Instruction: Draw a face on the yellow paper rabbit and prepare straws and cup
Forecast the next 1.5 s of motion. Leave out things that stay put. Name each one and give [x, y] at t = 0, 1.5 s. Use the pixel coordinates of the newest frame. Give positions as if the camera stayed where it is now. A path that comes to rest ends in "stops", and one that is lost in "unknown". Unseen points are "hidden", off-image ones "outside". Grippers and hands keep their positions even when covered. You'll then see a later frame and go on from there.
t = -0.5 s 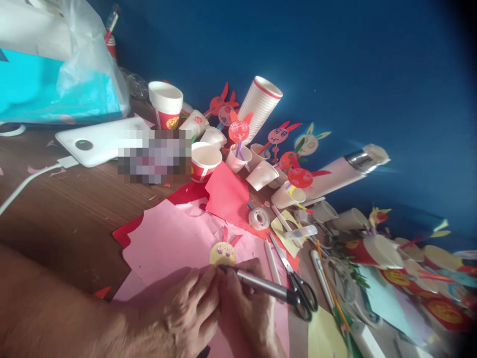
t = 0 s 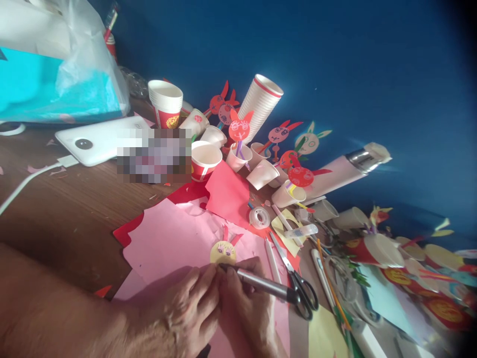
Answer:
silver and black marker pen: [259, 282] [263, 293]

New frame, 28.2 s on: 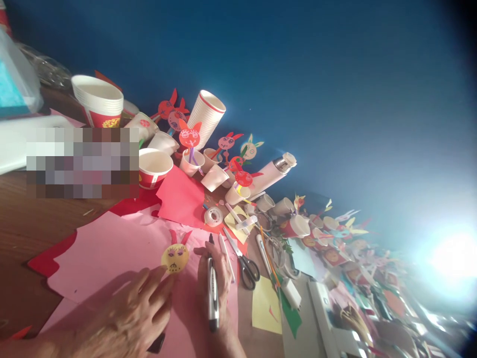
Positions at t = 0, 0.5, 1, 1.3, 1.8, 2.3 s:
silver and black marker pen: hidden [240, 271] [225, 275] [222, 278] [221, 279] [219, 279]

